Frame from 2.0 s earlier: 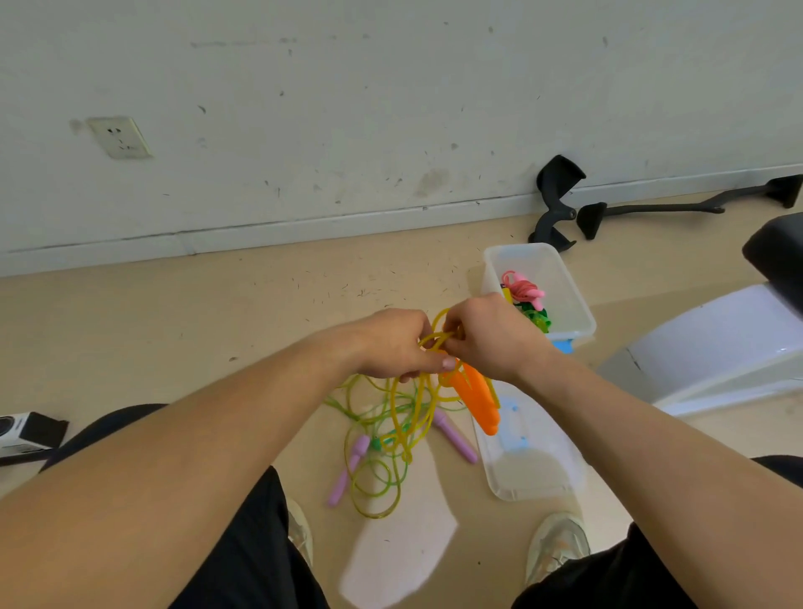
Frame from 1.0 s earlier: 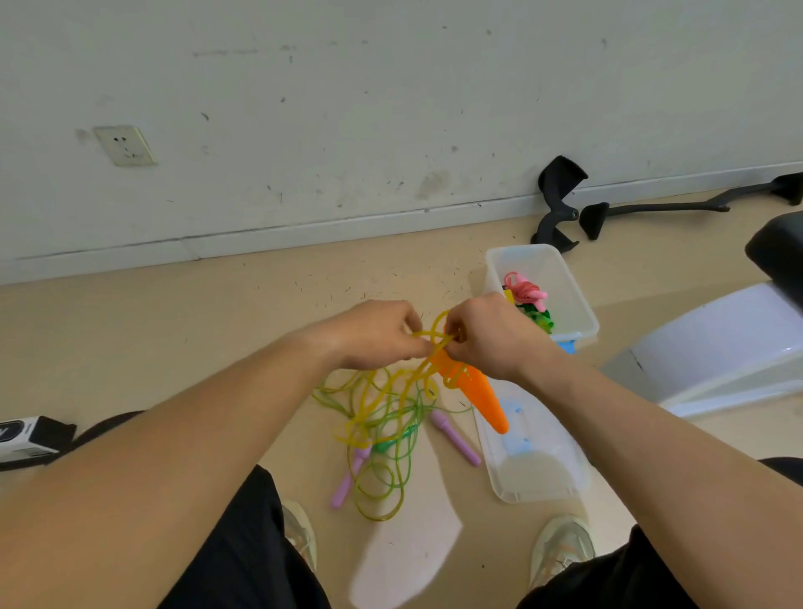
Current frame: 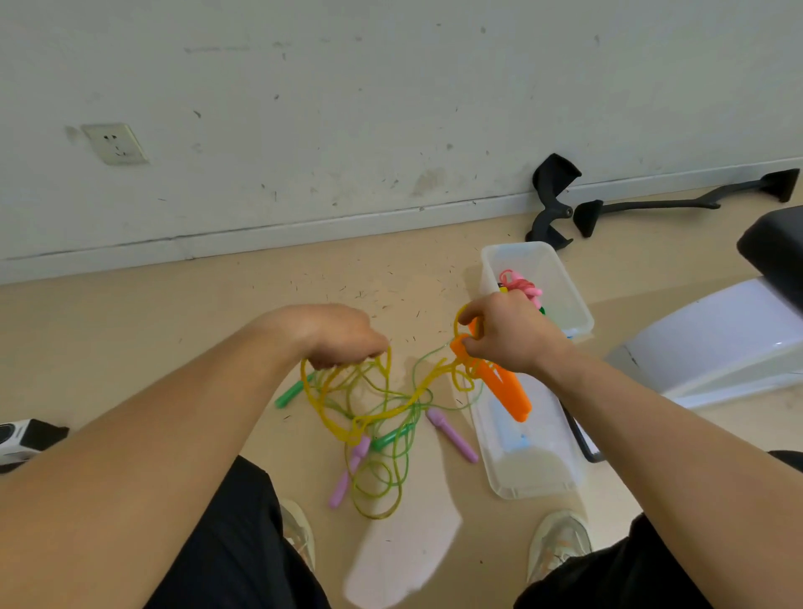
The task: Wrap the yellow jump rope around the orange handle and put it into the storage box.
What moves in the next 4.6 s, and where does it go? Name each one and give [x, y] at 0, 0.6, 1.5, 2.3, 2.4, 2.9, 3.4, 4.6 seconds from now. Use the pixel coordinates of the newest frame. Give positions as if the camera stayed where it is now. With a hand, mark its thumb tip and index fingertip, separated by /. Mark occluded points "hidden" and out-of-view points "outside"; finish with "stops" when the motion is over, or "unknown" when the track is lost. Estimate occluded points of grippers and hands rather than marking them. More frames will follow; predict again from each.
yellow jump rope with orange handles: [479, 369] [444, 349] [440, 344] [429, 304] [425, 292] [429, 298] [430, 302] [427, 332]
left hand: [378, 348]/[355, 366] [434, 307]/[439, 326] [434, 297]/[439, 304] [399, 257]/[405, 269] [388, 253]/[392, 260] [403, 275]/[409, 265] [435, 265]/[425, 274] [429, 271]/[427, 293]
right hand: [456, 336]/[457, 316] [433, 313]/[425, 302] [431, 296]/[445, 325] [465, 266]/[428, 306] [483, 263]/[431, 309] [420, 294]/[408, 343] [417, 300]/[425, 353] [451, 354]/[460, 362]

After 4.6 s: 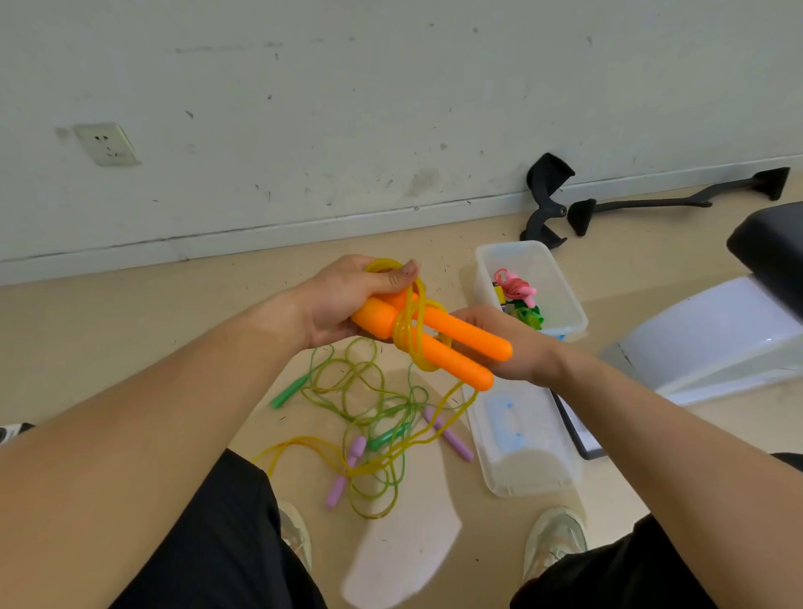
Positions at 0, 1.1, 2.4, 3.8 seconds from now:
yellow jump rope with orange handles: [420, 331] [400, 372] [412, 315] [445, 343]
left hand: [422, 271]/[420, 293] [430, 325]/[415, 333] [411, 246]/[410, 270] [451, 316]/[435, 309]
right hand: [444, 353]/[453, 361] [429, 347]/[462, 361] [479, 243]/[467, 277] [469, 251]/[468, 280]

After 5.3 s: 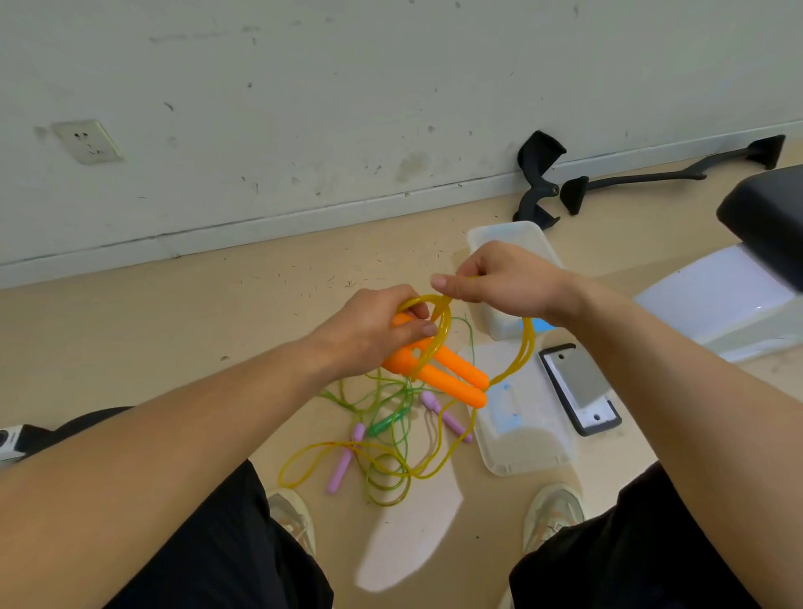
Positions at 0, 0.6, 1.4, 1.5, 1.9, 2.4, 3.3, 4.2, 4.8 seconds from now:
yellow jump rope with orange handles: [427, 358] [420, 328] [429, 342] [440, 349] [433, 295] [394, 287] [415, 287] [412, 328] [393, 262]
left hand: [435, 324]/[426, 316] [418, 289]/[411, 290] [416, 284]/[415, 306] [426, 290]/[427, 315] [405, 245]/[415, 265] [367, 232]/[371, 252] [390, 235]/[397, 253] [408, 269]/[410, 285] [353, 219]/[362, 240]
right hand: [423, 282]/[490, 284] [412, 275]/[435, 301] [429, 248]/[446, 269] [446, 241]/[460, 262] [448, 274]/[466, 312] [383, 327]/[409, 348] [437, 305]/[436, 334] [411, 298]/[446, 295] [410, 292]/[412, 333]

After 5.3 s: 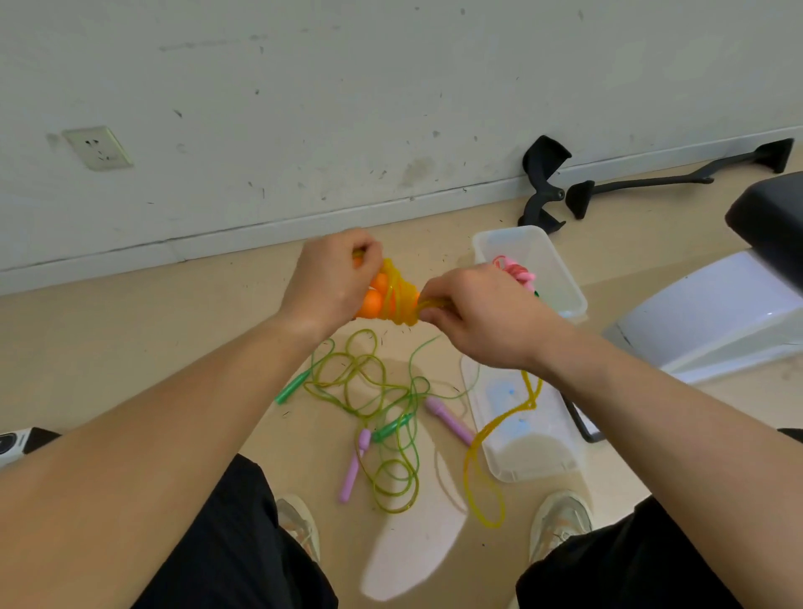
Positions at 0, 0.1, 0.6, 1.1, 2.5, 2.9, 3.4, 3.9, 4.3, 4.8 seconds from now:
yellow jump rope with orange handles: [398, 299] [402, 304] [416, 323] [407, 314] [377, 256] [409, 307] [422, 291] [390, 270] [393, 285] [412, 305]
left hand: [376, 242]/[379, 258] [390, 251]/[394, 267] [424, 284]/[411, 287] [404, 277]/[394, 281] [355, 214]/[349, 245] [414, 269]/[377, 266] [410, 243]/[406, 265] [371, 226]/[352, 246] [381, 241]/[344, 244] [412, 257]/[389, 267]
right hand: [421, 307]/[427, 319] [425, 307]/[426, 303] [436, 310]/[432, 309] [432, 302]/[423, 300] [393, 336]/[402, 340] [421, 312]/[437, 301] [444, 290]/[454, 331] [412, 334]/[426, 339] [423, 298]/[429, 297] [447, 298]/[453, 301]

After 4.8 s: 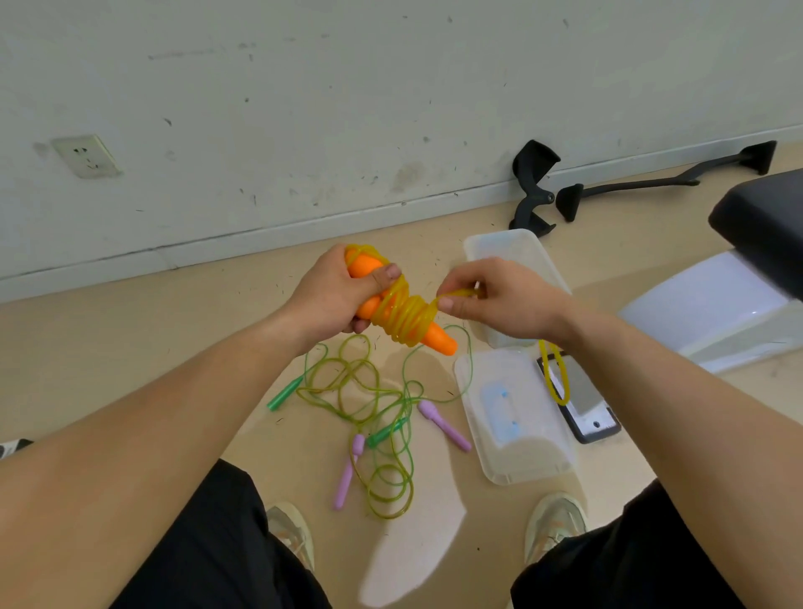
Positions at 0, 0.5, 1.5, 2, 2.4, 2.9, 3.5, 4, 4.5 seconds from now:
yellow jump rope with orange handles: [400, 310] [394, 284] [393, 280] [407, 317] [414, 333] [411, 348] [412, 335] [420, 322] [424, 320]
left hand: [400, 262]/[378, 273] [376, 233]/[378, 258] [379, 235]/[352, 237] [420, 286]/[393, 261] [434, 315]/[409, 278] [436, 344]/[418, 299] [407, 292]/[402, 280] [420, 292]/[408, 285] [408, 283]/[409, 278]
right hand: [435, 303]/[441, 306] [432, 292]/[434, 304] [441, 332]/[429, 342] [452, 367]/[464, 380] [444, 361]/[452, 371] [455, 346]/[439, 368] [435, 315]/[423, 329] [425, 283]/[446, 294] [426, 265]/[427, 236]

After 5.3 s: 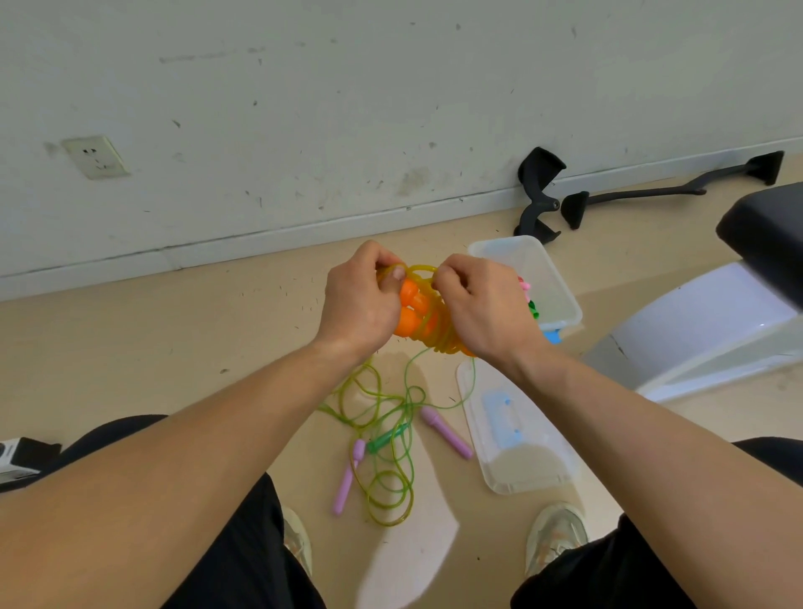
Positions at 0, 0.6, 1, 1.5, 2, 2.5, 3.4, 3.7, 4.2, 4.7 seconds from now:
yellow jump rope with orange handles: [427, 314] [425, 318] [434, 338] [418, 344] [419, 343] [414, 340] [406, 324] [411, 321] [399, 312] [393, 308]
left hand: [395, 265]/[398, 264] [394, 267]/[396, 266] [413, 294]/[411, 283] [395, 301]/[404, 296] [390, 294]/[394, 287] [397, 292]/[399, 282] [409, 288]/[407, 275] [405, 293]/[409, 273] [381, 275]/[387, 259] [366, 252]/[374, 254]
right hand: [446, 266]/[440, 295] [425, 266]/[421, 282] [429, 273]/[426, 301] [425, 294]/[421, 300] [415, 304]/[417, 310] [409, 303]/[412, 309] [405, 284]/[412, 287] [410, 276]/[419, 273] [439, 304]/[405, 268] [435, 298]/[414, 271]

